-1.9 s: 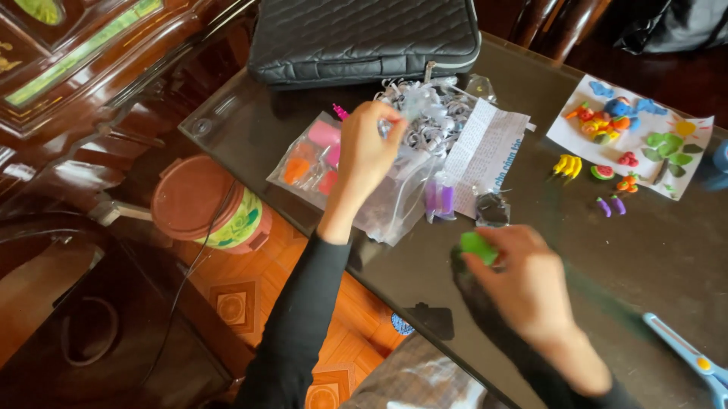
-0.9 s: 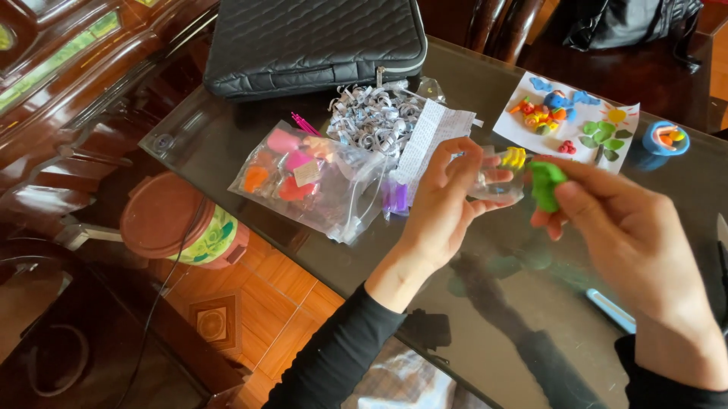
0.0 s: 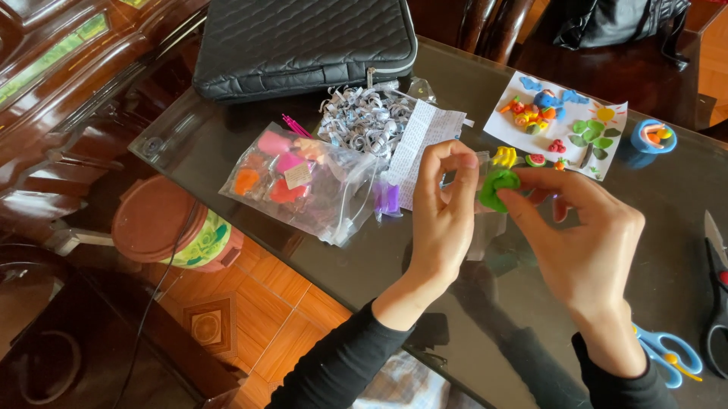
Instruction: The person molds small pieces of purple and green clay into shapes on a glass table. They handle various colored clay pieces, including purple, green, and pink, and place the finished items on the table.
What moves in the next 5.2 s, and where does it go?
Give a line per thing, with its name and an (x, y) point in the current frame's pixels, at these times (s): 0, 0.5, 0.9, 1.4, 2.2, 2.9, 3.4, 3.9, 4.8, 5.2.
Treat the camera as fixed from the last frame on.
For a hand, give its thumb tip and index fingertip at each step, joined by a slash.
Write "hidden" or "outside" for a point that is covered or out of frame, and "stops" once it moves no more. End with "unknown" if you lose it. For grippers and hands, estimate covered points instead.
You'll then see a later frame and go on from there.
green clay lump: (497, 189) (494, 197) (479, 209) (488, 192) (477, 187) (404, 262) (317, 199) (274, 198) stops
small clear plastic pouch: (481, 182) (487, 192) (483, 215) (483, 193) (482, 187) (410, 258) (326, 193) (287, 191) stops
black clay packet: (429, 203) (429, 203) (429, 203) (429, 203) (429, 203) (429, 203) (429, 203) (420, 206) (319, 191) hidden
purple clay packet: (388, 199) (388, 199) (388, 199) (388, 199) (388, 199) (388, 199) (388, 199) (388, 199) (404, 197) (368, 191)
left hand: (471, 162)/(473, 160) (477, 165)/(480, 165) (480, 167)/(479, 174) (479, 182)/(500, 168) (488, 194)/(489, 170) (413, 227)/(435, 222) (349, 218)/(330, 199) (330, 209)/(328, 207) (331, 208)/(332, 216) (325, 209)/(328, 214)
right hand: (508, 190)/(521, 174) (501, 196)/(509, 184) (495, 199)/(487, 185) (502, 193)/(509, 182) (499, 186)/(506, 192) (429, 239)/(420, 235) (358, 191)/(359, 209) (411, 222)/(423, 196) (391, 216)/(391, 184) (365, 208)/(365, 197)

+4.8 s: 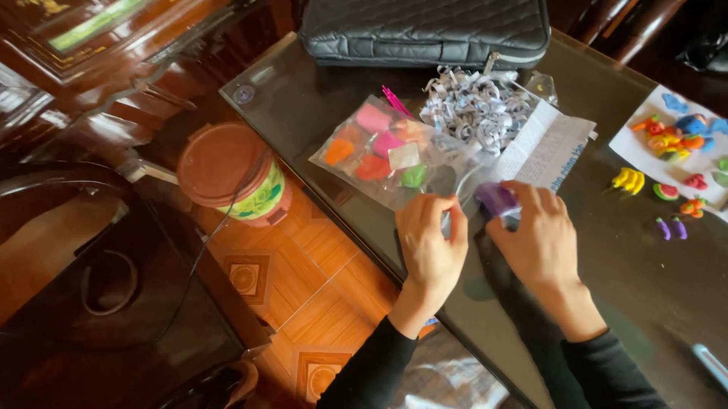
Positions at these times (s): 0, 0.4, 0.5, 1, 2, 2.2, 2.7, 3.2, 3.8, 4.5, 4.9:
purple clay packet: (496, 199) (456, 184) (450, 160) stops
large clear zip bag of colored clay: (402, 160) (404, 163) (401, 163) (391, 159) (423, 161) (451, 166) (425, 154) (410, 163) (408, 164) (415, 149) (421, 158)
orange clay packet: (338, 151) (338, 151) (338, 151) (338, 151) hidden hidden hidden hidden hidden (480, 188) (552, 217)
left hand: (451, 200)/(453, 210) (448, 200)/(453, 207) (451, 200)/(456, 208) (451, 197)/(454, 201) (455, 183)/(454, 184) (480, 188)/(478, 195) (487, 206)/(485, 208) (396, 214)/(386, 204) (390, 171)/(371, 179) (377, 157)/(349, 167) (376, 167)/(339, 161)
right hand: (499, 219)/(508, 185) (481, 207)/(484, 195) (470, 191)/(471, 190) (404, 181)/(393, 158) (453, 173)/(448, 187) (490, 194)/(486, 189) (404, 177)/(427, 163) (392, 176)/(407, 157) (388, 177)/(405, 164) (475, 194)/(477, 186) (555, 215)/(547, 210)

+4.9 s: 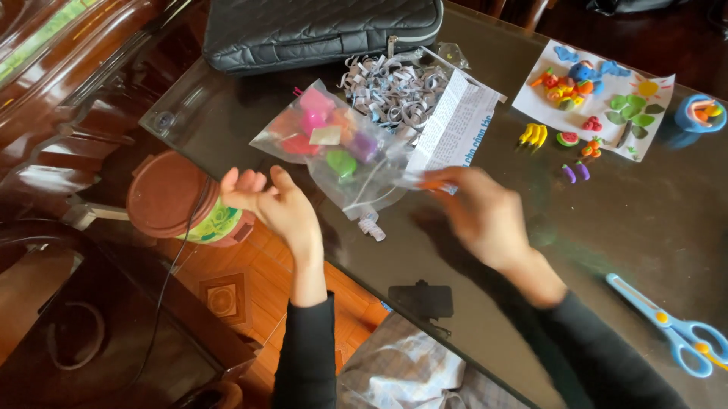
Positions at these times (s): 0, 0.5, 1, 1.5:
orange clay packet: (436, 185) (575, 191) (553, 178) (536, 191)
left hand: (284, 167)/(244, 169) (571, 189)/(571, 178) (568, 207)/(563, 169) (527, 201)/(537, 173)
right hand: (436, 182)/(427, 179) (577, 196)/(592, 185) (572, 162)/(556, 170) (538, 191)/(529, 176)

